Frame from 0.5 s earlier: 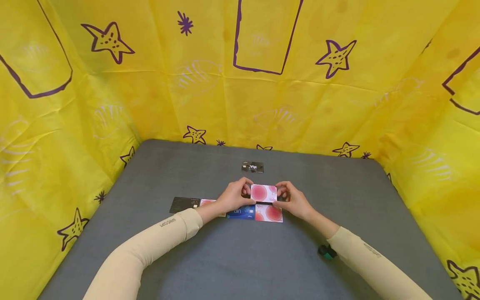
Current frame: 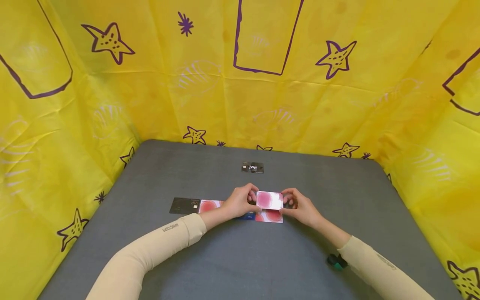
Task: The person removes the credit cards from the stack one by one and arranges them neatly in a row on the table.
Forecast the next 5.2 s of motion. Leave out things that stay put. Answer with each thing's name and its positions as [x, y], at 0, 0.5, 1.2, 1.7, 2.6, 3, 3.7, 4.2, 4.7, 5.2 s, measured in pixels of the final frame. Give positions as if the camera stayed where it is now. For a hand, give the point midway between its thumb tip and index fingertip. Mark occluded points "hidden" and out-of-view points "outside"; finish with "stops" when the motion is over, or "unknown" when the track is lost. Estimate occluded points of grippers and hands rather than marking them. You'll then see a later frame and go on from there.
pink and white card: [269, 200] [277, 206] [289, 211] [296, 212] stops
left hand: [257, 202] [265, 208] [277, 215] [284, 216] [285, 217] [284, 216] [284, 216] [284, 216] [280, 212] [270, 206]
right hand: [279, 204] [286, 210] [298, 216] [306, 217] [307, 218] [307, 219] [307, 219] [302, 213] [294, 207] [284, 203]

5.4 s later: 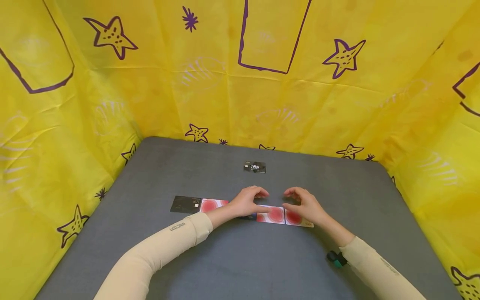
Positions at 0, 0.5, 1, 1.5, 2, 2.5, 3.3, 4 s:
left hand: [267, 204] [256, 199] [249, 190] [247, 182] [246, 178] [245, 172] [244, 168] [244, 167]
right hand: [282, 201] [273, 197] [266, 189] [263, 184] [263, 178] [262, 174] [262, 170] [262, 169]

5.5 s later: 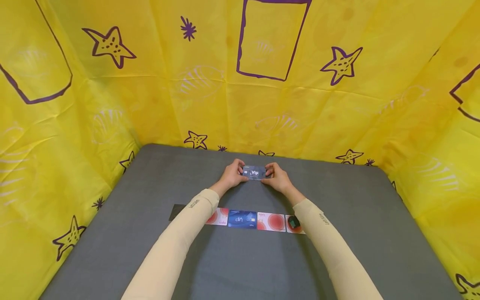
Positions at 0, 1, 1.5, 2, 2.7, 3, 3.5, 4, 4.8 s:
black VIP card: [254, 172] [254, 176] [255, 179] [258, 185] [268, 195] [272, 201] [285, 208] [297, 215] [318, 224]
left hand: [243, 173] [243, 176] [243, 180] [246, 186] [255, 197] [259, 203] [271, 210] [284, 216] [305, 226]
right hand: [261, 175] [262, 178] [263, 182] [266, 187] [276, 198] [282, 204] [295, 212] [308, 219] [330, 227]

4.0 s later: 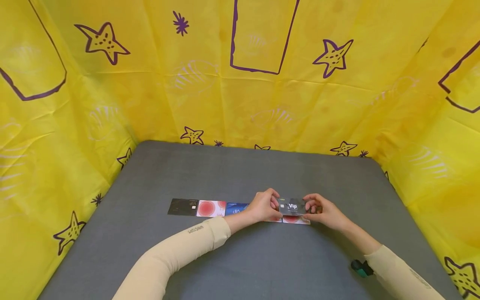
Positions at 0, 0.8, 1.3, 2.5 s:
black VIP card: [292, 206] [312, 214] [320, 216] [324, 216]
left hand: [279, 208] [300, 217] [306, 218] [311, 218]
right hand: [303, 210] [324, 218] [331, 219] [334, 219]

